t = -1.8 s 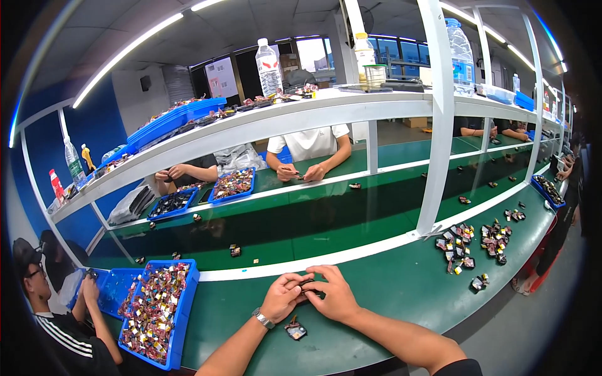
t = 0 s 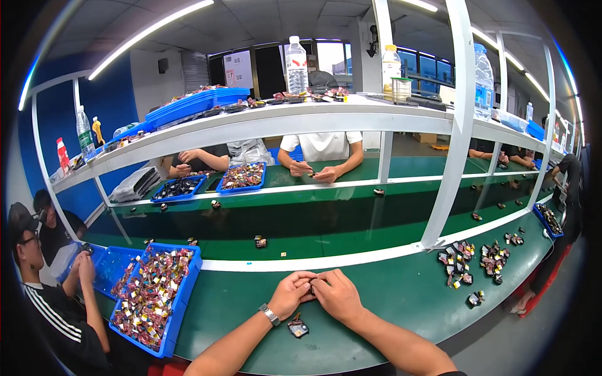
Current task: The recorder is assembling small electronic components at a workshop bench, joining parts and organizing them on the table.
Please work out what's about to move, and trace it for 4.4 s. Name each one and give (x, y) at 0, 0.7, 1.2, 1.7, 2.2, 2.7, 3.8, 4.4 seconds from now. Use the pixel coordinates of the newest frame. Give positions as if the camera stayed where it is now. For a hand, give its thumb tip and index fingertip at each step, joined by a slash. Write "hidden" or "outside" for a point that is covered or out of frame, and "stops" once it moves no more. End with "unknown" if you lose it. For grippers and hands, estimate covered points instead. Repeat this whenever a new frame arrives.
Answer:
small black electronic module with wires: (311, 287) (318, 287) (306, 286) (367, 245) (379, 241) (390, 237) stops
small black electronic module with wires: (261, 242) (261, 242) (261, 242) (261, 242) (261, 242) (261, 242) (306, 292) (307, 288)
left hand: (308, 284)/(314, 277) (310, 284)/(312, 276) (295, 286)/(296, 275) outside (379, 369)/(380, 368) (345, 375)/(344, 375) (299, 272)/(308, 276) (307, 282)/(313, 275)
right hand: (316, 287)/(315, 284) (319, 284)/(318, 275) (307, 283)/(308, 277) (368, 242)/(372, 240) (368, 234)/(373, 222) (292, 250)/(307, 234) (316, 293)/(308, 274) (316, 291)/(314, 284)

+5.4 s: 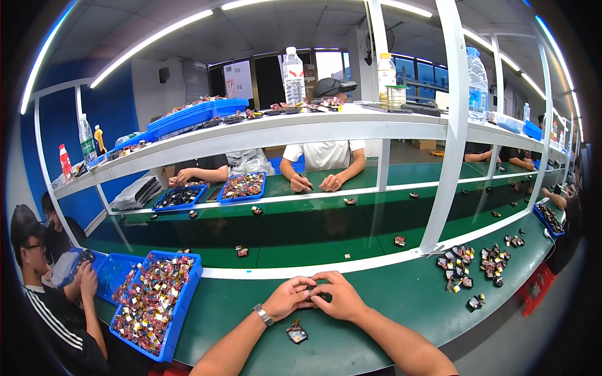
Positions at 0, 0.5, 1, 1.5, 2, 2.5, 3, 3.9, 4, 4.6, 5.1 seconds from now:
left hand: (309, 293)/(314, 284) (306, 289)/(313, 282) (310, 289)/(315, 281) (301, 287)/(302, 277) (297, 288)/(297, 279) (303, 289)/(305, 280) (302, 287)/(304, 277) (307, 288)/(312, 277) stops
right hand: (315, 299)/(314, 295) (314, 296)/(314, 291) (318, 295)/(316, 288) (309, 293)/(307, 285) (307, 294)/(305, 285) (314, 294)/(312, 287) stops

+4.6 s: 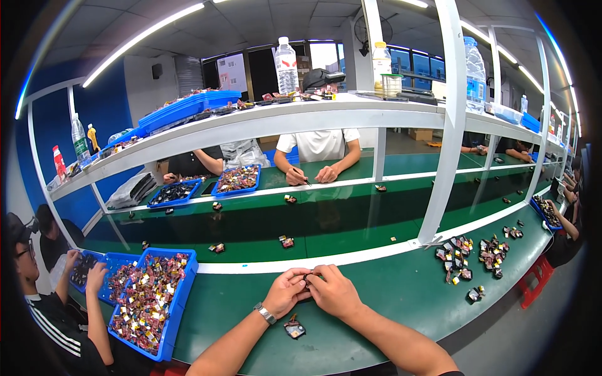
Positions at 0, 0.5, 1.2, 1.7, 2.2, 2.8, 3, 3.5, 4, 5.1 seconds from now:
small black electronic module with wires: (308, 281) (308, 283) (311, 285) (347, 249) (363, 239) stops
small black electronic module with wires: (286, 242) (286, 242) (286, 242) (286, 242) (302, 242) (338, 287) (338, 290) (320, 291) (292, 290) (291, 294)
left hand: (304, 282)/(308, 272) (304, 281)/(308, 272) (303, 279)/(305, 274) (286, 269)/(288, 269) (285, 271)/(281, 274) (292, 275)/(286, 275) (305, 291)/(296, 293) (289, 269)/(283, 274) (288, 270)/(296, 263) (297, 277)/(301, 266)
right hand: (313, 286)/(310, 280) (314, 286)/(311, 279) (311, 281)/(313, 274) (347, 245)/(352, 240) (309, 242)/(321, 232) (323, 265)/(332, 249) (321, 266)/(329, 250) (308, 273)/(311, 256) (300, 278)/(299, 264) (306, 279)/(302, 273)

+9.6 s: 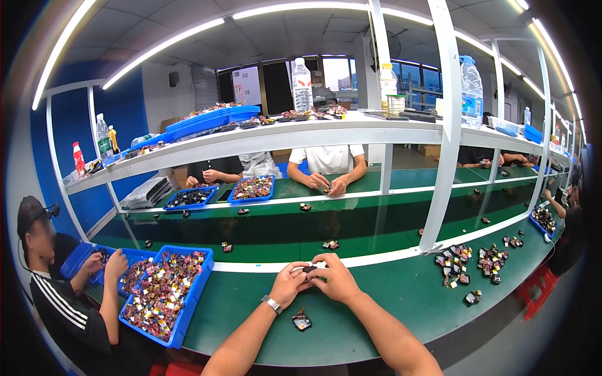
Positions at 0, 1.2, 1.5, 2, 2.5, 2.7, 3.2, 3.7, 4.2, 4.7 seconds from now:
small black electronic module with wires: (310, 269) (305, 266) (308, 267) (307, 268) (302, 270) (301, 270) (303, 270) (310, 273) (359, 221) (363, 111)
left hand: (305, 273)/(308, 265) (300, 269)/(302, 262) (301, 271)/(302, 263) (303, 271)/(303, 264) (297, 270)/(299, 263) (297, 271)/(300, 263) (300, 271)/(302, 264) (304, 273)/(306, 266) (308, 277)/(312, 273) (312, 282)/(317, 280)
right hand: (313, 281)/(312, 277) (308, 276)/(306, 269) (312, 277)/(309, 270) (310, 277)/(307, 270) (311, 277)/(310, 270) (311, 275)/(310, 269) (313, 275)/(313, 271) (315, 280)/(312, 276) (346, 222)/(353, 219) (357, 115)/(359, 103)

